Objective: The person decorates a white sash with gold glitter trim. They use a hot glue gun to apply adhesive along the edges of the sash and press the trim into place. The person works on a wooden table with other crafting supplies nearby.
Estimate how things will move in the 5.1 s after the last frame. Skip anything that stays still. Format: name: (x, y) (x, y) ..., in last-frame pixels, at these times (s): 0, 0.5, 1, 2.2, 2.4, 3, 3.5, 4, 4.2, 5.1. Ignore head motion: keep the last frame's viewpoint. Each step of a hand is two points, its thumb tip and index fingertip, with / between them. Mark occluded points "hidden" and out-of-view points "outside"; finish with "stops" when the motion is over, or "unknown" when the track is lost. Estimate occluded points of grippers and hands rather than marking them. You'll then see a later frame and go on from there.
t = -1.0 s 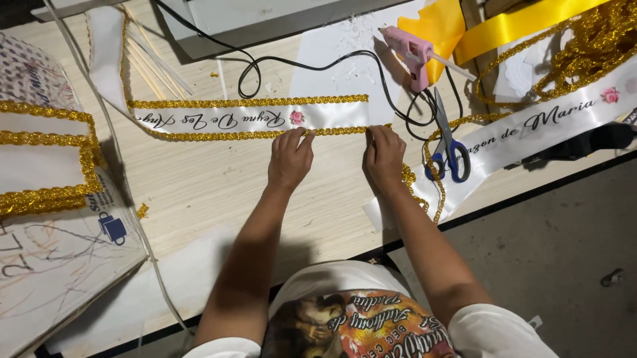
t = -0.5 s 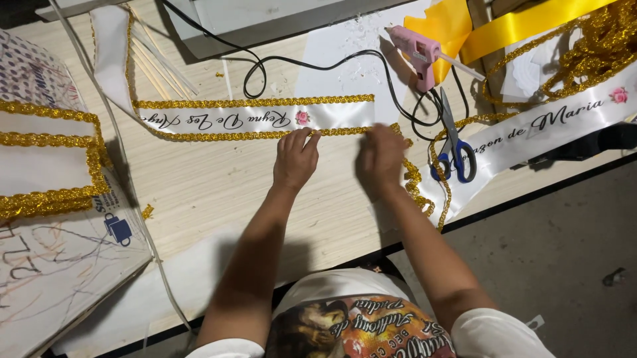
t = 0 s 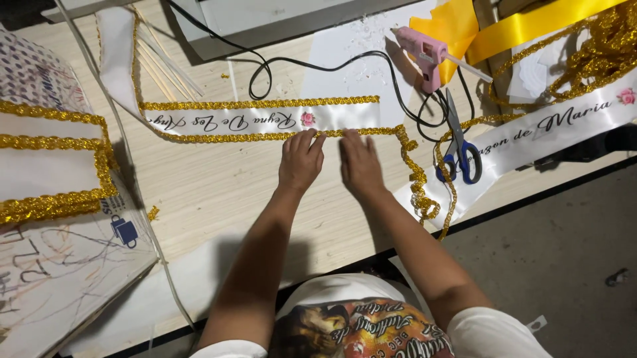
white Reyna De Los Angeles sash: (233, 120) (231, 120) (234, 119) (244, 122) (247, 121) (247, 122) (253, 124) (252, 122) stops
gold glitter trim strand: (408, 157) (410, 160) (413, 145) (421, 175) (423, 176) (411, 160) (413, 165) (410, 157) (410, 158) (409, 166)
left hand: (319, 148)/(323, 132) (318, 147)/(323, 132) (307, 139)/(315, 131) (379, 141)/(380, 138) (377, 126)/(376, 131) (367, 126)/(368, 132) (370, 125)/(370, 130) (339, 123)/(343, 127) (336, 123)/(341, 126) (375, 137)/(383, 140)
right hand: (343, 155)/(342, 137) (372, 151)/(369, 136) (390, 139)/(390, 126) (398, 136)/(401, 131) (404, 134)/(406, 130) (404, 126)/(398, 121) (388, 128)/(390, 126) (394, 129)/(398, 129) (395, 129)/(399, 130) (392, 132)/(394, 128)

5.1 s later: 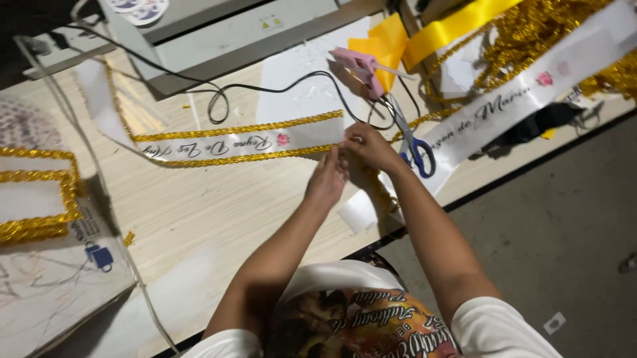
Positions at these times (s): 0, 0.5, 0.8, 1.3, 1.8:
white Reyna De Los Angeles sash: (217, 147) (224, 145) (236, 145) (231, 146) (244, 144)
gold glitter trim strand: (366, 173) (368, 167) (366, 165) (359, 158) (370, 158)
blue-handled scissors: (410, 140) (414, 142) (413, 141) (393, 218) (368, 175)
left hand: (330, 150)/(339, 152) (334, 133)/(333, 141) (332, 125)/(332, 134) (331, 121)/(333, 128) (347, 121)/(348, 115)
right hand: (345, 144)/(348, 140) (418, 159)/(428, 159) (413, 166)/(423, 160) (408, 240)/(381, 221) (374, 209)/(353, 194)

